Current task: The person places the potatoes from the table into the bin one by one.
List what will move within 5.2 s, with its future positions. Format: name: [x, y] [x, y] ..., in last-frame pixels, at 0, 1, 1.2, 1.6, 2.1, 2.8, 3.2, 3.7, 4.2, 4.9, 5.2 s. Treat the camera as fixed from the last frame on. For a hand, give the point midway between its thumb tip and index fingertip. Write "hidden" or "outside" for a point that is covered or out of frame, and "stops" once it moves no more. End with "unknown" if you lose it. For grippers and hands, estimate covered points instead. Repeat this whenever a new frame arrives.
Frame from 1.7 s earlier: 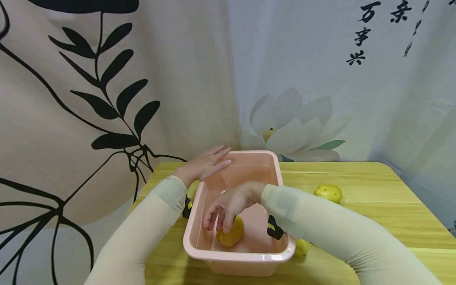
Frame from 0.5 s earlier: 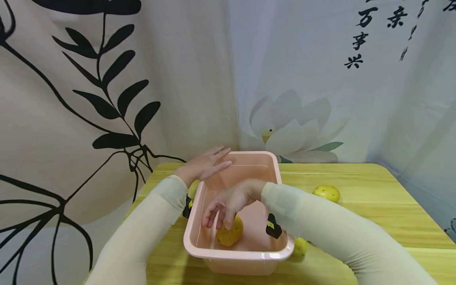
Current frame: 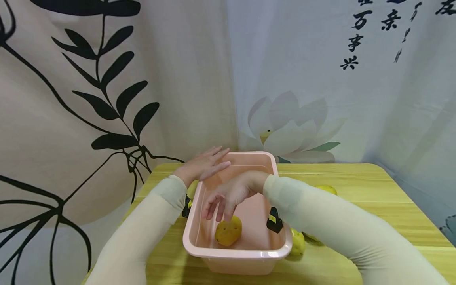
right hand: [211, 220] [250, 201] [265, 200] [281, 201] [306, 208] [339, 208] [340, 210] [344, 214] [340, 217] [333, 223] [330, 226]

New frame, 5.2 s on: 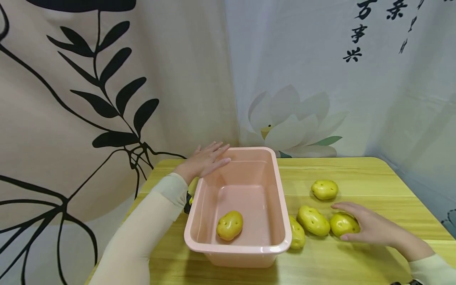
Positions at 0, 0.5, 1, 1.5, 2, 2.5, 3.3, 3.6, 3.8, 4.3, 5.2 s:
large yellow potato: [346, 226] [345, 226] [344, 226] [343, 225] [342, 224] [342, 224] [342, 220] [342, 217] [342, 214] [341, 208] [341, 200]
right hand: [330, 222] [328, 224] [326, 226] [324, 226] [324, 226] [324, 227] [325, 221] [325, 217] [324, 214] [323, 207] [326, 190]

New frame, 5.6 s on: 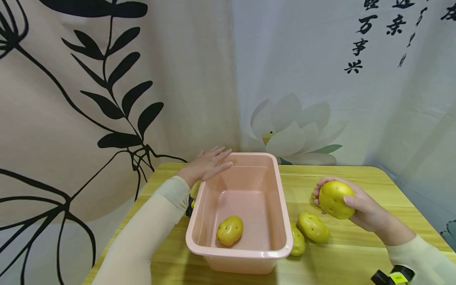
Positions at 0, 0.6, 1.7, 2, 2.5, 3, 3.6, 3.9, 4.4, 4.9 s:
large yellow potato: [337, 199] [322, 192] [277, 183] [269, 181] [258, 183] [246, 189] [239, 193] [233, 194] [226, 204] [230, 202]
right hand: [323, 191] [308, 183] [260, 179] [251, 181] [241, 186] [230, 195] [222, 200] [216, 200] [212, 211] [215, 208]

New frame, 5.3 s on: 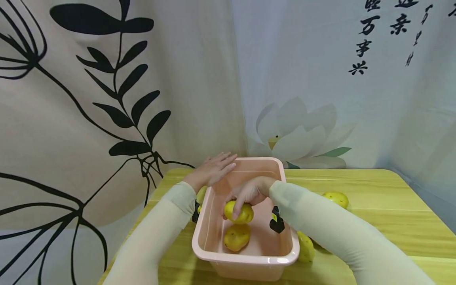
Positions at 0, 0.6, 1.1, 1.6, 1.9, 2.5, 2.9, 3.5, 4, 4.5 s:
large yellow potato: [239, 211] [245, 220] [259, 238] stops
right hand: [225, 218] [228, 221] [225, 219] [223, 217] [222, 216] [222, 214] [224, 213] [232, 214] [242, 207] [262, 200]

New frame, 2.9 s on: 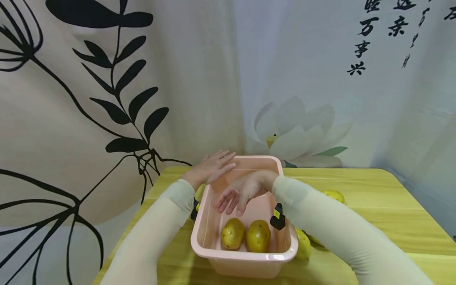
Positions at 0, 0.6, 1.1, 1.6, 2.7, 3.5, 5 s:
right hand: [223, 211] [231, 212] [241, 205] [262, 198] [320, 209] [331, 209] [311, 200]

